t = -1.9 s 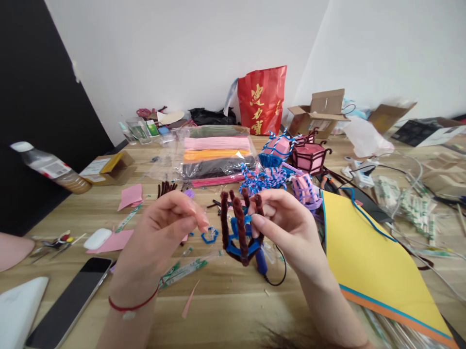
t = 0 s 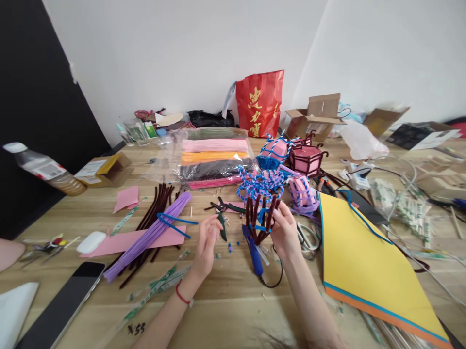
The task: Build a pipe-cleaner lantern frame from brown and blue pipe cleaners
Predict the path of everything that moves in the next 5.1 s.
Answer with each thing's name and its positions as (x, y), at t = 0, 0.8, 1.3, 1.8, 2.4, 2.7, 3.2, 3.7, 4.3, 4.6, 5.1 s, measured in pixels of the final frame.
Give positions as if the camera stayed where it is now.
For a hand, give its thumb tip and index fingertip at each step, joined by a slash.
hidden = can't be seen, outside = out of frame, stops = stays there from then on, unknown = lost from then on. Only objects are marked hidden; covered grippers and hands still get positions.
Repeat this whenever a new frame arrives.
brown and blue pipe-cleaner lantern frame: (261, 221) hidden hidden (257, 224) (241, 224) (237, 223) (227, 228) (222, 235) (224, 227) (227, 212) (231, 219)
left hand: (213, 228)/(216, 218) (215, 233)/(220, 225) (215, 234)/(221, 228) (217, 236)/(223, 232) (218, 227)/(223, 210) (198, 211)/(211, 204) (218, 226)/(211, 215) (216, 226)/(204, 221) (217, 225)/(204, 218) (203, 215)/(192, 211) (186, 221)/(189, 218)

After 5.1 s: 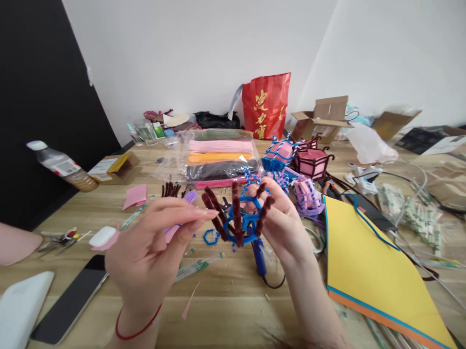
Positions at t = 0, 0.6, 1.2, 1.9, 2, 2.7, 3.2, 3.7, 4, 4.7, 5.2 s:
brown and blue pipe-cleaner lantern frame: (239, 217) (245, 213) (240, 214) (240, 213) (239, 213) (232, 219) (233, 219) (230, 214) (230, 215) (230, 212) (230, 226)
left hand: (198, 217)/(203, 215) (167, 201)/(173, 184) (179, 205)/(190, 206) (197, 209)/(207, 213) (200, 209)/(214, 208) (224, 225)/(243, 212) (215, 223)/(233, 221) (212, 217)/(230, 216) (205, 222)/(228, 225) (230, 224)/(229, 224) (218, 237)/(225, 234)
right hand: (262, 204)/(260, 184) (258, 198)/(250, 185) (261, 201)/(264, 186) (259, 202)/(263, 188) (260, 202)/(264, 189) (249, 204)/(249, 201) (242, 218)/(246, 206) (236, 228)/(242, 217) (239, 228)/(242, 219) (238, 230)/(241, 224) (245, 235)/(248, 227)

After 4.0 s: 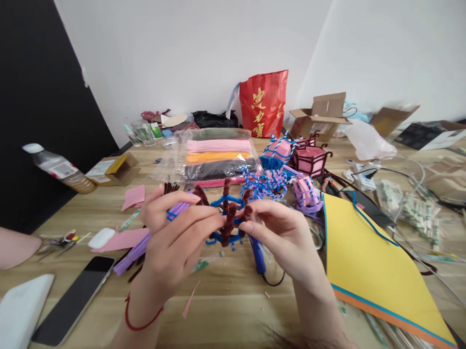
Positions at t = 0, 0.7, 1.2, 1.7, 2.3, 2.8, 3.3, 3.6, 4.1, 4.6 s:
brown and blue pipe-cleaner lantern frame: (226, 214) (226, 211) (227, 225) (228, 230) (229, 224) (223, 220) (224, 217) (227, 221) (223, 215) (221, 217)
left hand: (201, 222)/(225, 224) (226, 223)/(225, 223) (214, 236)/(221, 234) (210, 237)/(220, 238) (224, 239)/(226, 239) (213, 238)/(219, 236) (222, 243)/(224, 236) (222, 247)/(226, 240) (223, 243)/(227, 241) (225, 235)/(225, 243)
right hand: (235, 227)/(239, 218) (234, 229)/(237, 223) (241, 234)/(244, 226) (241, 233)/(243, 221) (245, 219)/(247, 213) (222, 259)/(226, 230) (245, 231)/(247, 213) (239, 238)/(234, 219) (231, 242)/(236, 219) (232, 240)/(231, 226)

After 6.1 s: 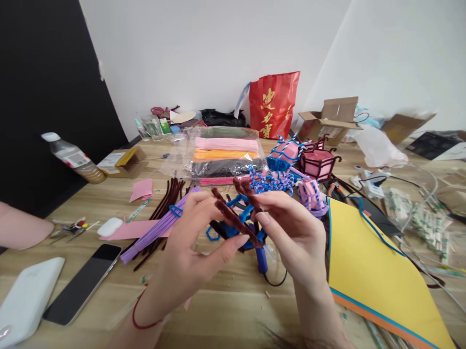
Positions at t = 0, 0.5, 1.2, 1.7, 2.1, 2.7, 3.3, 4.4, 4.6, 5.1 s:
brown and blue pipe-cleaner lantern frame: (239, 217) (237, 217) (248, 229) (252, 215) (246, 213) (244, 213) (241, 212) (245, 222) (244, 217) (242, 215)
left hand: (245, 233)/(241, 231) (240, 231)/(239, 237) (248, 253)/(251, 249) (245, 234)/(245, 232) (241, 230)/(247, 228) (241, 223)/(246, 226) (240, 230)/(247, 229) (240, 227)/(243, 220) (239, 223)/(239, 203) (236, 218)/(230, 208)
right hand: (255, 216)/(258, 199) (256, 218)/(254, 208) (269, 239)/(278, 235) (271, 217)/(272, 217) (269, 211)/(267, 206) (249, 231)/(257, 210) (251, 229)/(254, 222) (261, 224)/(258, 205) (250, 232)/(250, 198) (246, 233)/(253, 198)

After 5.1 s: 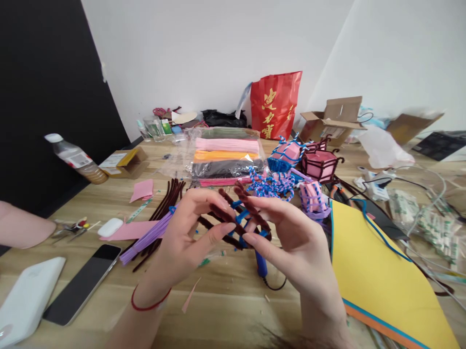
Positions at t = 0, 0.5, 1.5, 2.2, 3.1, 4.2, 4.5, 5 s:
left hand: (232, 222)/(226, 211) (229, 219)/(220, 215) (235, 234)/(229, 212) (228, 220)/(234, 222) (233, 226)/(238, 216) (234, 228)/(238, 226) (236, 232)/(241, 221) (230, 226)/(233, 212)
right hand: (243, 238)/(250, 202) (251, 228)/(249, 201) (252, 219)/(249, 202) (241, 233)/(253, 200) (244, 242)/(260, 206) (244, 237)/(253, 212) (245, 234)/(255, 209) (239, 229)/(254, 203)

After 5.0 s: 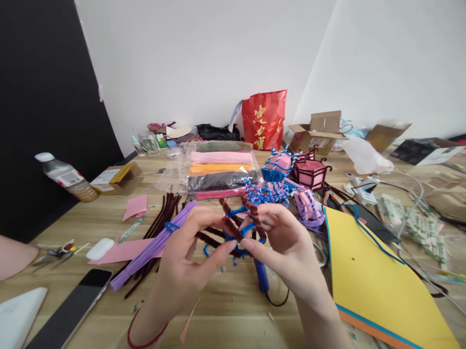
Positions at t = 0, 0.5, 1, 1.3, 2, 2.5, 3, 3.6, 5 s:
brown and blue pipe-cleaner lantern frame: (236, 230) (241, 226) (239, 228) (239, 232) (241, 228) (242, 227) (237, 236) (233, 237) (239, 254)
left hand: (230, 239)/(233, 226) (214, 232)/(225, 239) (212, 231)/(212, 231) (204, 238)/(197, 233) (184, 229)/(184, 225) (203, 247)/(215, 247) (229, 256)/(236, 244) (229, 249)/(230, 248) (225, 266)/(233, 275)
right hand: (239, 243)/(252, 216) (247, 235)/(261, 209) (244, 241)/(257, 214) (243, 246)/(255, 217) (249, 241)/(261, 214) (249, 239)/(263, 212) (240, 253)/(251, 224) (241, 247)/(253, 225) (246, 284)/(254, 261)

